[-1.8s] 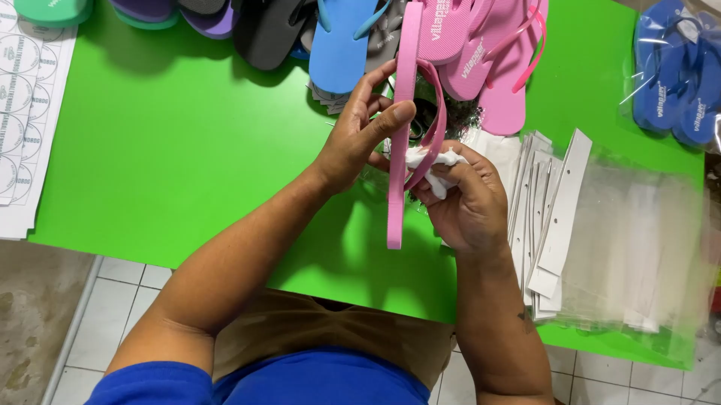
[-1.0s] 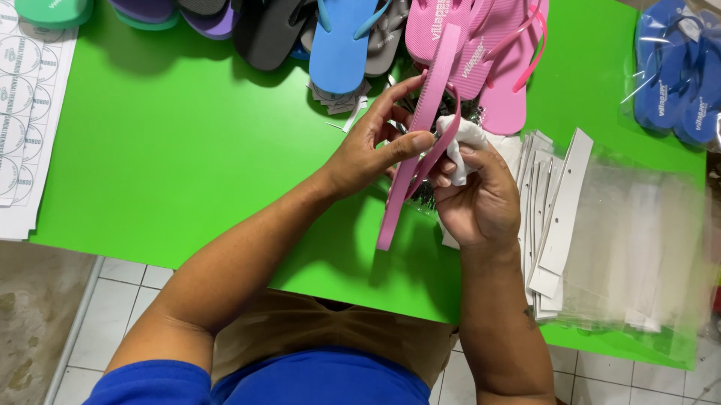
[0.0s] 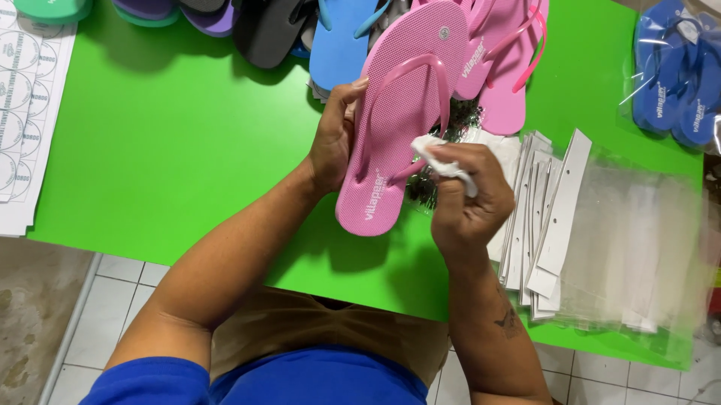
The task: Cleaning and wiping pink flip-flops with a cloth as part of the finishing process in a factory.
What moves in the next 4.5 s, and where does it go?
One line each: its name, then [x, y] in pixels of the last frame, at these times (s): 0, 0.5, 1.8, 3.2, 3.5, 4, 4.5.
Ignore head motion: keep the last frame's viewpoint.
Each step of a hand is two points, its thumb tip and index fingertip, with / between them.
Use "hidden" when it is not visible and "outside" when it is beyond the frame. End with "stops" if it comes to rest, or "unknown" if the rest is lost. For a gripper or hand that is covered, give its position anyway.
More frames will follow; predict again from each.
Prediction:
pink flip-flop: [400, 118] [413, 151] [412, 166] [406, 170] [406, 173] [407, 182] [417, 170]
small white wiping cloth: [444, 161] [516, 132] [495, 134] [492, 129] [489, 137] [496, 133] [506, 133]
left hand: [357, 82]/[392, 90] [414, 120]/[437, 139] [417, 136]/[447, 150] [441, 159]/[438, 159] [441, 173]/[439, 164] [444, 185]/[446, 172] [436, 189]/[431, 183]
right hand: [449, 164]/[433, 152] [515, 137]/[520, 124] [467, 119]/[485, 119] [492, 122]/[515, 103] [464, 128]/[486, 127] [471, 122]/[494, 120] [484, 127]/[511, 125]

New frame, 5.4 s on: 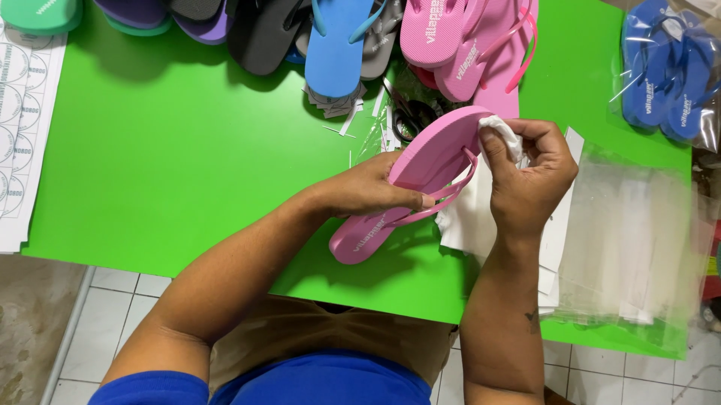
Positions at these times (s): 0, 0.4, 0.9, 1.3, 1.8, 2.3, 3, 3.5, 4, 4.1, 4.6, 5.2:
pink flip-flop: [416, 180] [415, 183] [417, 185] [415, 182] [416, 175] [417, 170] [414, 158] [415, 162] [416, 166] [416, 168] [414, 170] [418, 179]
small white wiping cloth: [502, 136] [442, 167] [490, 135] [506, 130] [495, 133] [499, 131] [468, 143] [493, 132] [494, 130] [502, 129] [458, 161] [473, 138]
left hand: [433, 202]/[427, 187] [434, 197]/[433, 186] [436, 204]/[431, 190] [436, 201]/[430, 186] [439, 199]/[433, 182] [439, 205]/[434, 170] [414, 176]/[424, 166] [414, 176]/[420, 167] [430, 171]/[431, 166] [423, 147]/[439, 166] [440, 181]/[433, 169] [438, 198]/[437, 177]
right hand: [480, 125]/[504, 128] [416, 163]/[434, 157] [469, 127]/[489, 128] [486, 120]/[505, 123] [475, 122]/[498, 124] [481, 122]/[499, 122] [448, 139]/[466, 135] [476, 120]/[494, 123] [476, 117]/[495, 121] [486, 117]/[503, 121] [437, 157]/[460, 152] [454, 133]/[475, 130]

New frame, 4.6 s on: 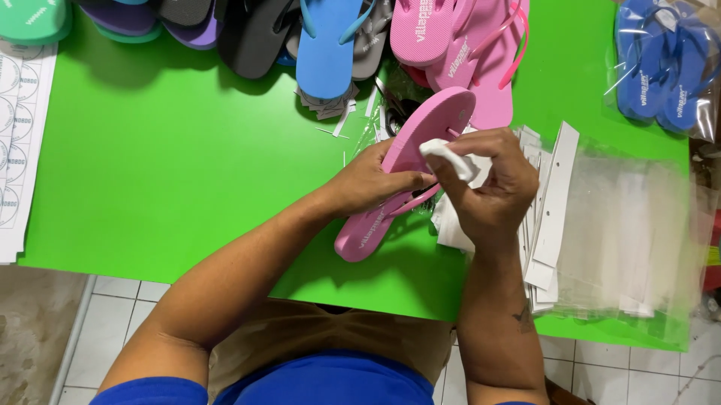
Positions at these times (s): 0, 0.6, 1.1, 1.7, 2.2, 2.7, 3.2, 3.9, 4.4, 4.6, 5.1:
pink flip-flop: [407, 169] [411, 178] [410, 177] [411, 150] [404, 125] [405, 128] [409, 132] [409, 130] [404, 133] [411, 143] [418, 150]
small white wiping cloth: [449, 159] [465, 136] [496, 123] [513, 122] [422, 156] [428, 147] [491, 130] [456, 140] [433, 148] [452, 139] [486, 127]
left hand: [433, 179]/[426, 168] [431, 197]/[430, 175] [431, 196]/[430, 178] [404, 119]/[422, 155] [363, 100]/[404, 99] [381, 123]/[421, 111] [367, 131]/[399, 122] [428, 152]/[411, 130] [409, 161]/[407, 148] [410, 169]/[411, 156] [421, 181]/[424, 169]
right hand: [429, 155]/[452, 150] [446, 131]/[466, 128] [478, 115]/[497, 117] [500, 105]/[523, 108] [405, 149]/[414, 141] [410, 141]/[420, 133] [485, 125]/[496, 125] [450, 135]/[459, 132] [410, 141]/[425, 136] [431, 128]/[447, 127] [476, 118]/[487, 120]

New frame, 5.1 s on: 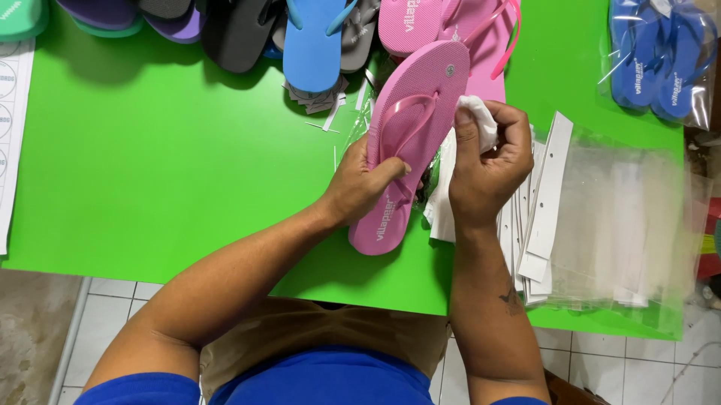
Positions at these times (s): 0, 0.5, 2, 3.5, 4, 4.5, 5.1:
pink flip-flop: [409, 144] [405, 142] [405, 143] [378, 103] [382, 100] [408, 112] [415, 115]
small white wiping cloth: [478, 119] [445, 133] [469, 122] [400, 144] [433, 134] stops
left hand: [412, 175]/[415, 162] [406, 173]/[412, 160] [403, 173]/[412, 159] [348, 103]/[380, 95] [385, 113]/[392, 108] [416, 134]/[417, 120] [376, 125]/[416, 135]
right hand: [466, 110]/[478, 112] [422, 123]/[437, 118] [450, 111]/[464, 108] [391, 138]/[394, 128] [422, 133]/[432, 122] stops

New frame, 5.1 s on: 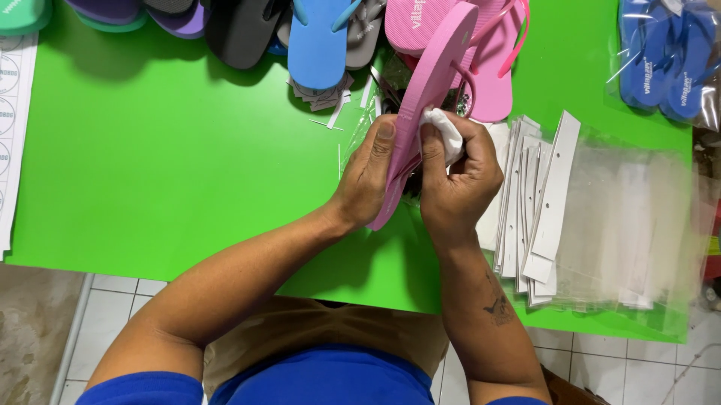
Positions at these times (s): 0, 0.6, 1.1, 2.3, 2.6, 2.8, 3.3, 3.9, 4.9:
pink flip-flop: [421, 114] [408, 106] [402, 102] [428, 124] [415, 93] [427, 98] [389, 68] [420, 79] [416, 72]
small white wiping cloth: [444, 130] [403, 161] [417, 146] [459, 120] [436, 138] [452, 123] [396, 161] [451, 143] [427, 146]
left hand: [382, 124]/[421, 134] [371, 114]/[414, 117] [352, 99]/[398, 131] [405, 123]/[440, 137] [383, 98]/[421, 119] [393, 111]/[431, 135] [348, 76]/[401, 81] [381, 107]/[417, 105] [375, 104]/[409, 79]
right hand: [429, 126]/[437, 117] [385, 156]/[391, 148] [400, 141]/[409, 132] [451, 117]/[460, 109] [427, 134]/[427, 124] [443, 119]/[451, 106] [387, 161]/[382, 149] [440, 142]/[440, 134] [419, 144]/[415, 137]

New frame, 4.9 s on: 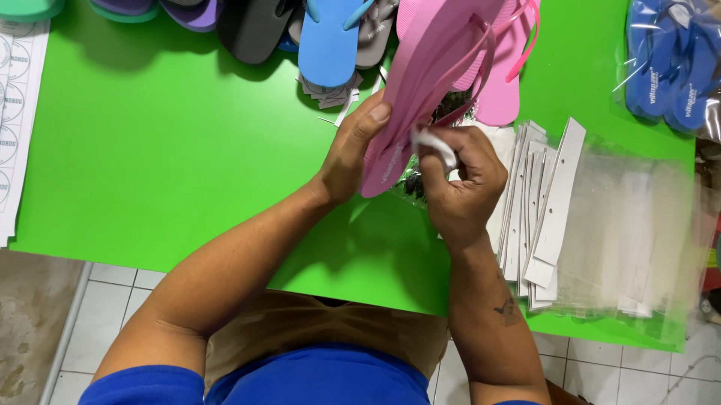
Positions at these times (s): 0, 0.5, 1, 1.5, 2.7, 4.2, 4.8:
pink flip-flop: [427, 73] [397, 68] [384, 63] [372, 60] [379, 53] [355, 46] [384, 54]
small white wiping cloth: [435, 147] [413, 168] [384, 168] [392, 160] [410, 145] [395, 163] [411, 150]
left hand: [386, 104]/[420, 80] [364, 92]/[402, 92] [354, 91]/[383, 75] [339, 79]/[384, 71] [340, 67]/[395, 72] [327, 62]/[382, 72] [357, 78]/[391, 75]
right hand: [427, 145]/[423, 138] [408, 168]/[399, 160] [377, 167]/[371, 155] [385, 165]/[386, 146] [403, 148]/[408, 135] [386, 164]/[384, 151] [401, 151]/[403, 140]

